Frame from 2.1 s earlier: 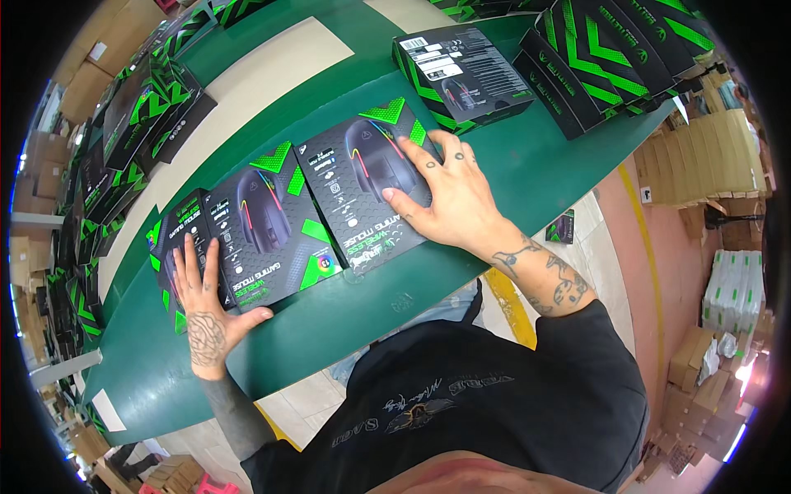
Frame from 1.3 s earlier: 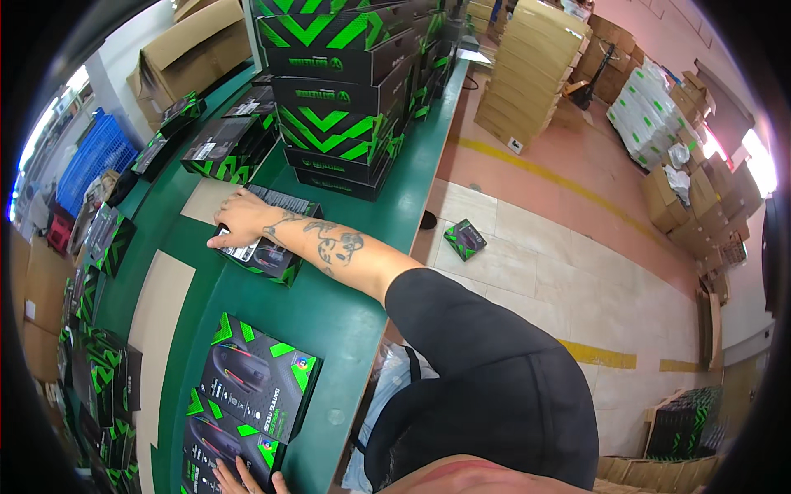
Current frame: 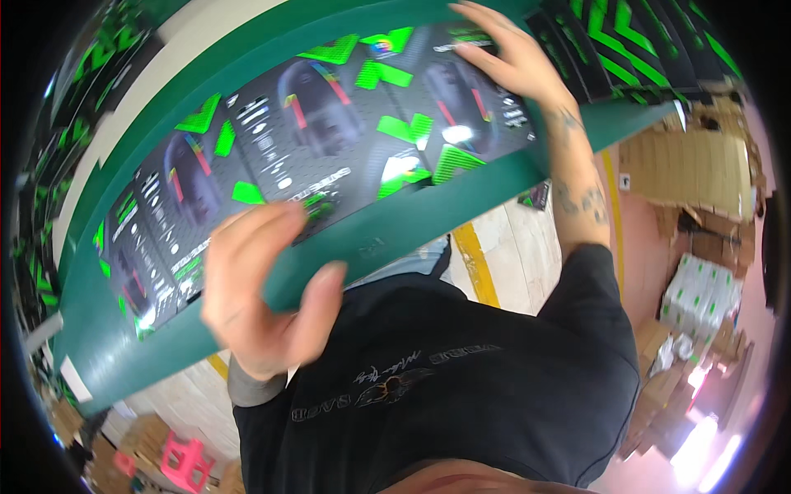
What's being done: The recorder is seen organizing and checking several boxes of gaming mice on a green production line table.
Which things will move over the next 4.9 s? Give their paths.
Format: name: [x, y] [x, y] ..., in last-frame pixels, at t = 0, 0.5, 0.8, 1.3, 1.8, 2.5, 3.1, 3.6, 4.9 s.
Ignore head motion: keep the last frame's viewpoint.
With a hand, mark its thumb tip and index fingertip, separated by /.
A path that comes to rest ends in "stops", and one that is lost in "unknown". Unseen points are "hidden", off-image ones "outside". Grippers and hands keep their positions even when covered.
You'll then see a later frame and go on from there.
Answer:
black and green gaming mouse box: [130, 263] [130, 263] [130, 263] [130, 263] [130, 263] [130, 263] [130, 263] [130, 263] [133, 287]
black and green gaming mouse box: [192, 195] [192, 195] [192, 195] [192, 195] [192, 195] [192, 195] [192, 195] [192, 195] [206, 207]
black and green gaming mouse box: [324, 130] [324, 130] [324, 130] [324, 130] [324, 130] [284, 151] [295, 152] [289, 155] [282, 208]
black and green gaming mouse box: [467, 99] [462, 95] [455, 110] [449, 110] [454, 105] stops
left hand: [332, 284]/[299, 241] [439, 184]/[404, 109] [402, 201]/[394, 178] [379, 222]/[388, 199] [399, 228]/[410, 172] [348, 248]/[287, 208] [300, 267]/[244, 223] [215, 299]/[147, 273] [177, 326]/[123, 324]
right hand: [455, 25]/[461, 6] outside [453, 18]/[383, 6] outside/[464, 21] outside [348, 76]/[325, 20] outside [293, 114]/[265, 60] [202, 154]/[190, 104]

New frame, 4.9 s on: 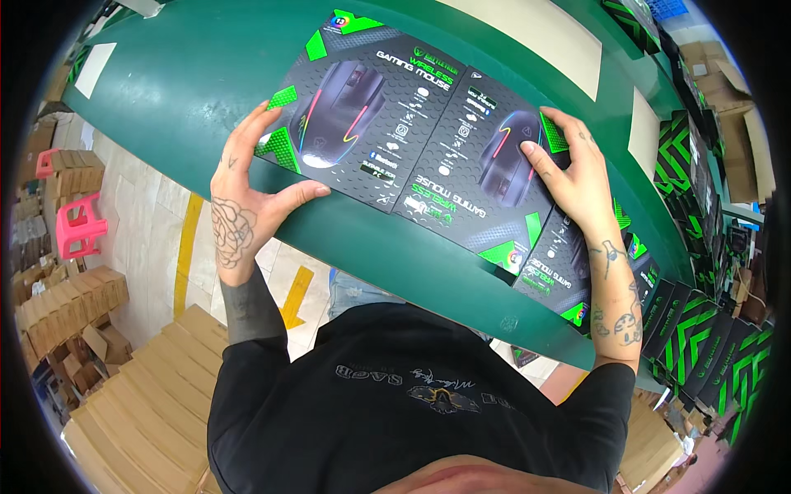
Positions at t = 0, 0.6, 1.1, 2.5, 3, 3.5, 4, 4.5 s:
black and green gaming mouse box: [358, 111] [362, 112] [361, 121] [387, 105] [408, 46] outside stops
black and green gaming mouse box: [482, 169] [487, 171] [482, 196] hidden hidden outside stops
black and green gaming mouse box: [637, 266] [637, 266] [637, 266] [593, 245] [544, 143] outside stops
left hand: [324, 184]/[278, 106] [248, 108]/[237, 96] [252, 147]/[245, 114] [340, 127]/[343, 68] [348, 101]/[374, 54] [435, 40]/outside [642, 96]/[618, 73] [664, 109]/[650, 95]
right hand: [527, 147]/[550, 109] [531, 149]/[557, 109] [524, 171]/[541, 124] [620, 313]/[636, 275] [605, 254]/[623, 190] [600, 190]/[605, 171] [704, 232]/[685, 236] [699, 233]/[684, 224]

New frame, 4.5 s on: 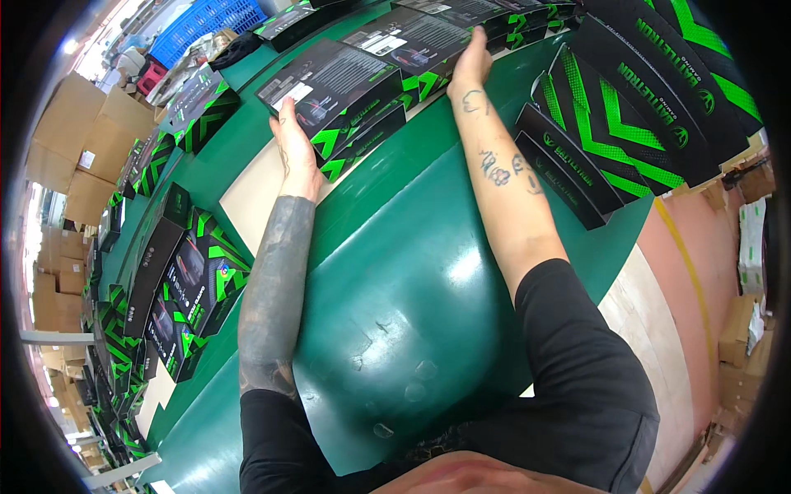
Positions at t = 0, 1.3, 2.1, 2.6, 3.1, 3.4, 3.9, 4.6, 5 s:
black and green gaming mouse box: [331, 89] [262, 337] [343, 491] hidden hidden hidden hidden hidden hidden
black and green gaming mouse box: [414, 43] [379, 216] [468, 421] hidden hidden hidden hidden outside outside
black and green gaming mouse box: [365, 142] hidden [279, 446] [304, 440] [284, 430] [293, 422] [300, 416] hidden hidden
black and green gaming mouse box: [430, 91] hidden [386, 415] [386, 410] [355, 413] outside [351, 461] [390, 407] [391, 410]
left hand: [279, 104]/[280, 106] [272, 376]/[228, 308] [243, 464]/[220, 433] outside/[246, 452] outside/[253, 465] [278, 475]/[272, 466] [299, 488]/[294, 473] [319, 472]/[317, 459] [310, 485]/[308, 469]
right hand: [476, 28]/[471, 44] [500, 230]/[456, 185] [454, 263]/[415, 232] [463, 292]/[427, 257] [354, 284]/[334, 252] [384, 319]/[293, 261] unknown

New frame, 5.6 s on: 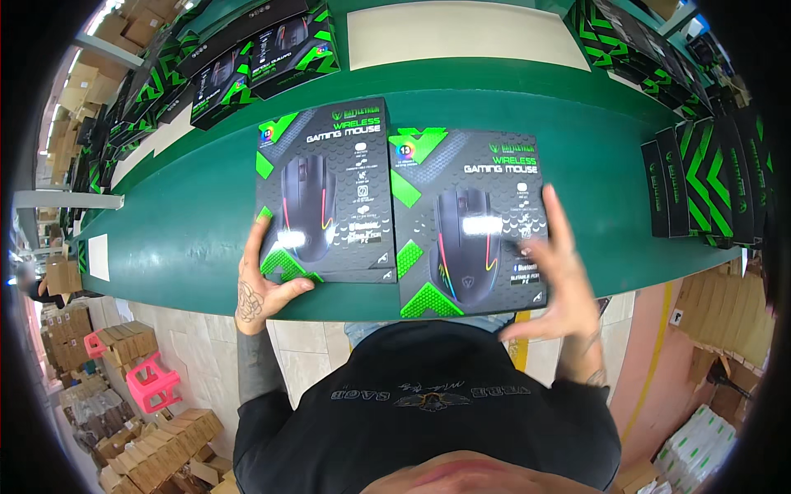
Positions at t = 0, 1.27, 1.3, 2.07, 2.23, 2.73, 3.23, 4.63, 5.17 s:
black and green gaming mouse box: [346, 274] [353, 213] [356, 212] [390, 224] [402, 241] [245, 214] [289, 228] outside outside
black and green gaming mouse box: hidden [482, 212] [484, 213] [512, 219] [514, 209] [431, 248] [424, 211] outside outside
black and green gaming mouse box: [324, 188] hidden hidden hidden hidden hidden hidden [317, 21] [317, 21]
black and green gaming mouse box: [470, 222] hidden hidden hidden hidden hidden hidden [397, 0] [397, 0]
left hand: [309, 281]/[268, 225] [361, 292]/[288, 215] [356, 287]/[290, 216] [307, 277]/[305, 257] [316, 293]/[318, 273] [275, 288]/[283, 277] [249, 291]/[242, 276] [37, 284]/[37, 245] [58, 388]/[50, 353]
right hand: [509, 313]/[528, 227] [494, 151]/[498, 129] [500, 148]/[502, 128] [562, 145]/[552, 118] [626, 181]/[548, 75] [349, 209]/[337, 127] [420, 128]/[407, 65] [464, 116]/[460, 95] [467, 114]/[465, 98]

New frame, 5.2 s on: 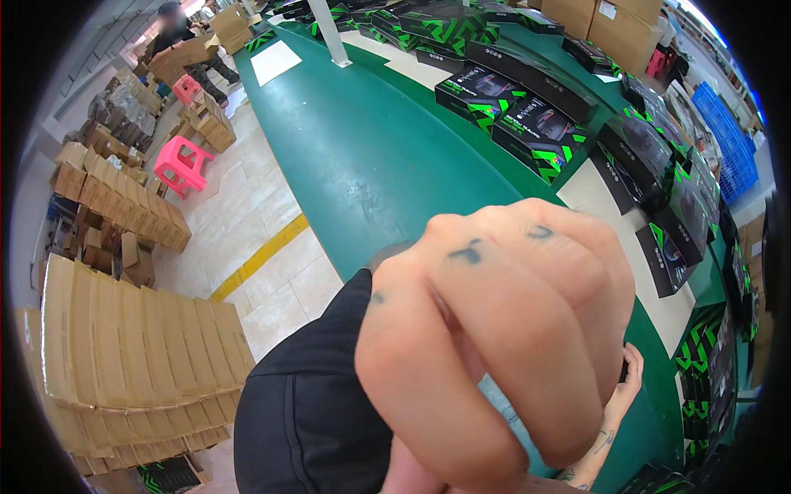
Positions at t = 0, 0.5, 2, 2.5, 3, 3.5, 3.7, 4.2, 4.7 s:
left hand: [383, 468]/[498, 426] outside/[532, 483] unknown

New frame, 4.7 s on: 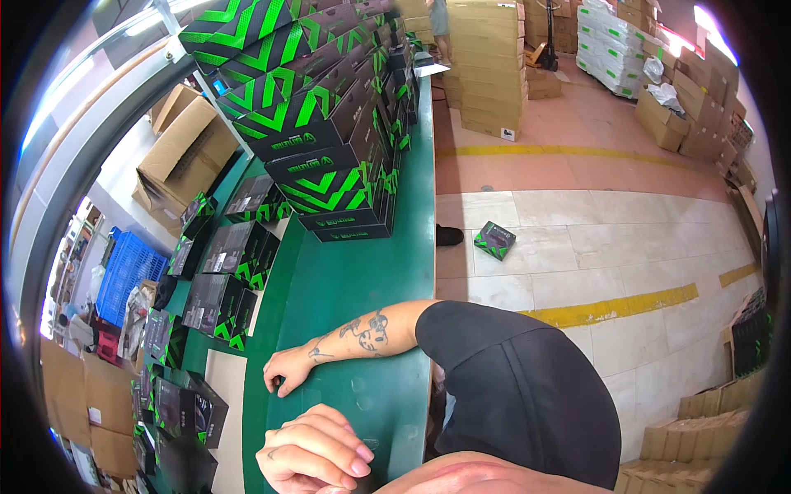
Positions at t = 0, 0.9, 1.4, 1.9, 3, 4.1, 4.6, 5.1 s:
black and green gaming mouse box: [213, 304] [213, 304] [213, 304] [213, 304] [193, 338] [194, 363] [229, 474] outside
black and green gaming mouse box: [235, 249] [235, 249] [235, 249] [235, 249] [214, 287] [219, 310] [230, 380] [332, 434]
black and green gaming mouse box: [253, 198] [253, 198] [253, 198] [253, 198] [232, 237] [238, 255] [244, 306] [328, 322]
black and green gaming mouse box: [243, 321] [243, 321] [243, 321] [243, 321] [228, 355] [232, 384] [262, 457] outside
black and green gaming mouse box: [266, 263] [266, 263] [266, 263] [266, 263] [249, 299] [253, 328] [198, 361] [297, 419]
black and green gaming mouse box: [277, 212] [277, 212] [277, 212] [277, 212] [261, 246] [265, 269] [206, 289] [294, 317]
left hand: [358, 484]/[338, 478] [326, 489]/[318, 480] [251, 466]/[315, 457] [211, 355]/[213, 363] [193, 365]/[197, 360] [179, 388]/[190, 380] outside outside
right hand: [283, 397]/[274, 390] [285, 394]/[276, 389] [286, 373]/[285, 369] [269, 213]/[283, 207] [267, 203]/[267, 208] [255, 214]/[255, 234] [292, 237]/[265, 261] [371, 285]/[338, 287]

